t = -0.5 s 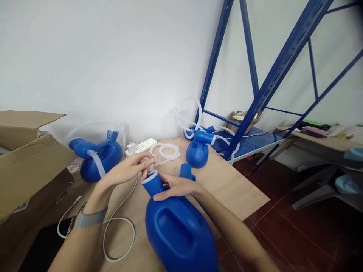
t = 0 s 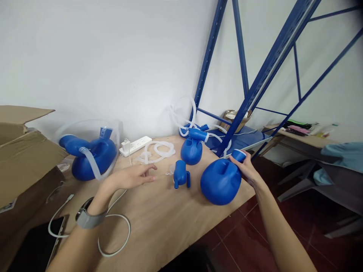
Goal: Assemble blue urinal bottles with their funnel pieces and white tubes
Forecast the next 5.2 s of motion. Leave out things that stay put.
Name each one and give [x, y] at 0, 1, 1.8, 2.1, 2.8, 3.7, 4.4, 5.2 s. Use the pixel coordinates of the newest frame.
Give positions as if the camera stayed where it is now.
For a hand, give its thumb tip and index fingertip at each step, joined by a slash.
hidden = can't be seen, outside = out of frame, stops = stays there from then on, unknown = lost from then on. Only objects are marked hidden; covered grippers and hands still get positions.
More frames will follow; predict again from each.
large blue urinal bottle: [221, 181] [216, 171] stops
blue funnel piece with handle: [181, 174] [177, 178] [131, 180] [137, 180] [139, 184] [137, 185] [137, 186] hidden
translucent white funnel cap: [171, 169] [171, 169] [163, 178] [152, 175] [158, 182] [159, 180] [156, 179] [146, 175]
left hand: [157, 177]/[156, 171] [157, 174]/[159, 173] [118, 181]/[123, 179] [125, 183]/[128, 180] [141, 199]/[133, 185] [140, 202]/[131, 186] [140, 198]/[132, 183] unknown
right hand: [227, 155]/[239, 150] [175, 181]/[183, 162] [162, 182]/[159, 177] [153, 176]/[149, 169] [150, 185]/[147, 173] [145, 185]/[146, 175] [156, 170]/[143, 165] [146, 183]/[144, 163]

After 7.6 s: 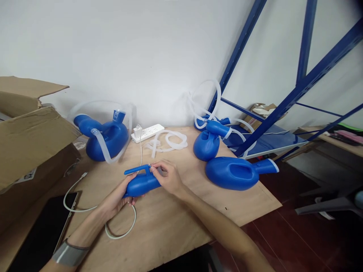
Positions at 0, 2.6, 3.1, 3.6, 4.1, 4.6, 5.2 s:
translucent white funnel cap: [160, 177] hidden [165, 184] [164, 179] [165, 182] [166, 181] [168, 179]
right hand: [152, 168]/[149, 169] [149, 177]/[147, 170] [152, 176]/[145, 176] [150, 171]/[148, 167] [153, 174]/[146, 174] [155, 170]/[146, 167] [149, 173]/[143, 170]

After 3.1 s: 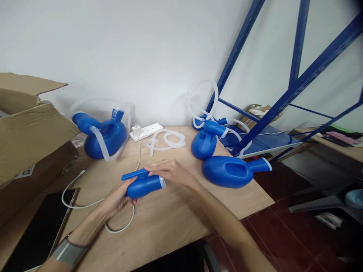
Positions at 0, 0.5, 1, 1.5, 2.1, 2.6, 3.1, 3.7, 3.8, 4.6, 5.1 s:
blue funnel piece with handle: [143, 185] [143, 183] [143, 184] [145, 183] [147, 182] [137, 171] [127, 165] [134, 172] [132, 171] [137, 173] [132, 174]
translucent white funnel cap: [163, 182] [162, 177] [163, 180] [164, 178] [165, 177] [151, 158] [120, 148] [116, 166] [114, 169] [119, 174] [111, 176]
coiled white tube: [167, 140] [167, 140] [167, 140] [167, 140] [167, 140] [167, 140] [169, 144] [173, 151] [172, 153] stops
right hand: [150, 173]/[143, 173] [148, 169]/[146, 164] [151, 171]/[144, 171] [153, 168]/[145, 164] [147, 170]/[142, 167] [152, 153]/[148, 148] [158, 149]/[152, 141] [158, 164]/[160, 148] [159, 168]/[162, 144] [174, 174]/[170, 171] [166, 175]/[159, 171]

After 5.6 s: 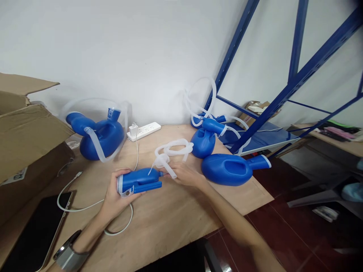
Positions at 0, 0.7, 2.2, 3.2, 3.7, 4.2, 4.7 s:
blue funnel piece with handle: [140, 181] [137, 178] [129, 175] [131, 176] [131, 176] [131, 176] [141, 182]
translucent white funnel cap: [120, 185] [111, 187] [120, 182] [126, 183] [126, 184] [121, 183] [132, 187]
left hand: [141, 188]/[127, 173] [140, 186]/[121, 173] [136, 180]/[116, 170] [138, 180]/[118, 172] [139, 181]/[117, 172] [136, 180]/[116, 171] [137, 185]/[132, 175]
right hand: [164, 175]/[156, 171] [161, 170]/[153, 164] [157, 167]/[151, 169] [154, 169]/[150, 173] [155, 168]/[151, 172] [163, 168]/[163, 162] [168, 173]/[171, 154]

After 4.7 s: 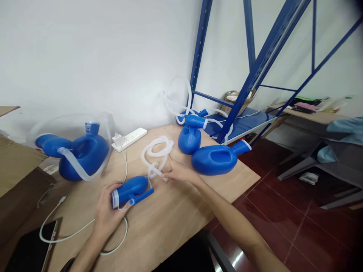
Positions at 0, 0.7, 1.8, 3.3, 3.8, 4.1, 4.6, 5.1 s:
large blue urinal bottle: [216, 159] [216, 159] [223, 179] [191, 176] [193, 176] [196, 176] [198, 183] [196, 183]
blue funnel piece with handle: [132, 191] [127, 226] stops
translucent white funnel cap: [115, 199] [105, 254] stops
coiled white tube: [157, 154] [164, 147] [159, 150] [154, 167] [150, 167] [151, 170] [147, 162] [147, 161]
left hand: [128, 195]/[120, 187] [145, 170]/[146, 150] [165, 160]/[157, 146] [174, 172]/[167, 158] [180, 176]/[165, 162] [181, 165]/[176, 157] [177, 164]/[182, 156] [178, 161]/[176, 164]
right hand: [158, 176]/[159, 156] [172, 166]/[161, 160] [220, 170]/[213, 156] [195, 167]/[181, 159] [196, 166]/[181, 155] [196, 164]/[179, 153] [186, 149]/[184, 158] [180, 166]/[183, 166]

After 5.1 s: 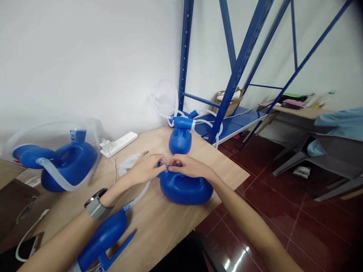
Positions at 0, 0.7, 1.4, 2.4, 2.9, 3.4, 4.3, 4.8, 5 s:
large blue urinal bottle: [185, 186] [185, 186] [185, 186] [187, 186] [180, 183] [175, 183] [178, 184] [158, 150] [159, 144]
blue funnel piece with handle: [104, 238] [104, 238] [104, 238] [104, 238] [113, 217] [123, 193] [168, 158] [154, 130] [156, 124]
translucent white funnel cap: [75, 267] [75, 267] [75, 267] [75, 267] [85, 249] [96, 230] [160, 171] [145, 135] [147, 127]
coiled white tube: [133, 167] [134, 169] [135, 169] [139, 168] [142, 156] [139, 127] [142, 140] [148, 116] [147, 114]
left hand: [166, 164]/[164, 167] [166, 165]/[164, 169] [167, 166]/[164, 170] [105, 233]/[114, 201] unknown
right hand: [167, 169]/[171, 169] [168, 171]/[172, 168] [167, 173]/[172, 168] [181, 176]/[178, 164] [184, 172]/[181, 162] [175, 176]/[174, 163] [179, 174]/[176, 163] [157, 142]/[158, 137] [157, 136]/[159, 130]

